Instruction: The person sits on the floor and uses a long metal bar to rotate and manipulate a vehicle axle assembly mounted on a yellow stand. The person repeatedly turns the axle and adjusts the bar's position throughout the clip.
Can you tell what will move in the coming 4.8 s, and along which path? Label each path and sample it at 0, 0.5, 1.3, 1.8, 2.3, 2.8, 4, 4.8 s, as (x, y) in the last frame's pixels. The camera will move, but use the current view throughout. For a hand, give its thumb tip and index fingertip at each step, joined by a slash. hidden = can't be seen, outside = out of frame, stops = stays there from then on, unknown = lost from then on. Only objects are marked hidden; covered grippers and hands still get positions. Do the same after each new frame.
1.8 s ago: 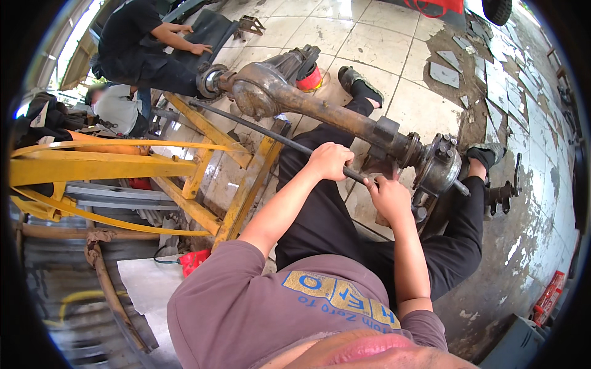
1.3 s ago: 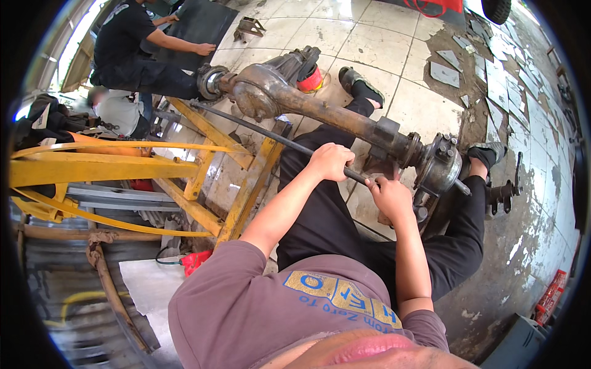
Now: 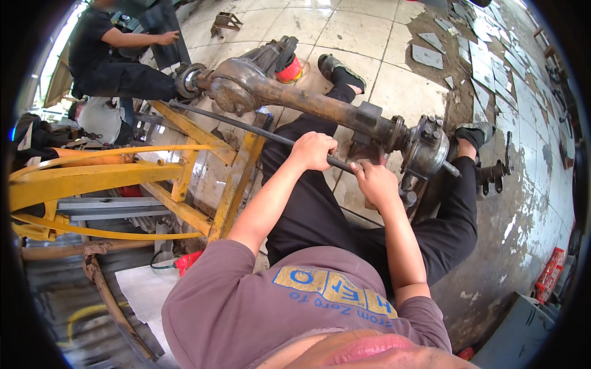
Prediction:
right hand: (351, 165)/(365, 174) (355, 165)/(366, 171) (354, 166)/(369, 172) (354, 166)/(368, 170) (355, 167)/(366, 167) (355, 166)/(369, 172) (356, 173)/(359, 165) (361, 169)/(364, 161)

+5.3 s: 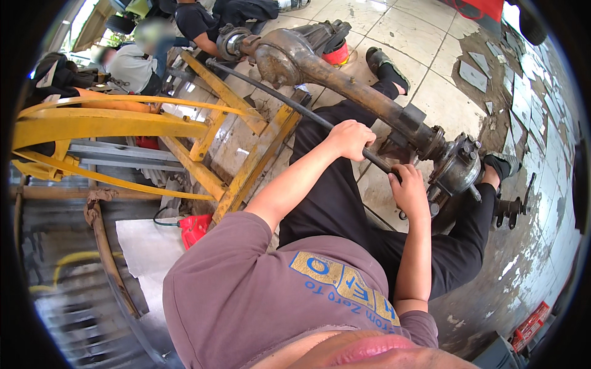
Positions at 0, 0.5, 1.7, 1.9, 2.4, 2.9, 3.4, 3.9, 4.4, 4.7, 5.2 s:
right hand: (390, 177)/(395, 165) (383, 173)/(390, 166) (380, 165)/(393, 177) (381, 165)/(394, 177) (383, 164)/(395, 174) stops

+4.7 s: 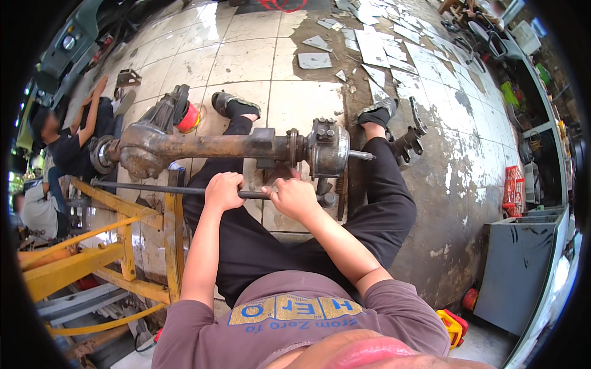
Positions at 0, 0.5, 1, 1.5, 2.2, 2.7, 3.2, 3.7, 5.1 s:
right hand: (264, 190)/(282, 193) (265, 188)/(283, 189) (266, 189)/(284, 189) (266, 191)/(284, 191) (266, 193)/(284, 192) (274, 202)/(279, 186) (281, 202)/(276, 189) (278, 201)/(275, 190) (277, 201)/(277, 187)

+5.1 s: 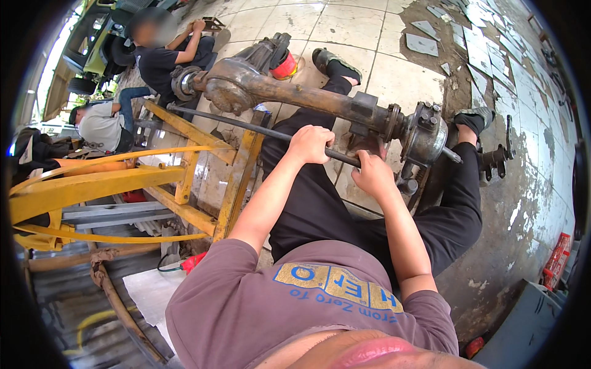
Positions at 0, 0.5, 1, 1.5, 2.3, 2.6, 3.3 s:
right hand: (357, 171)/(361, 158) (350, 162)/(363, 163) (350, 159)/(363, 157) (357, 153)/(367, 159) (357, 155)/(369, 165) stops

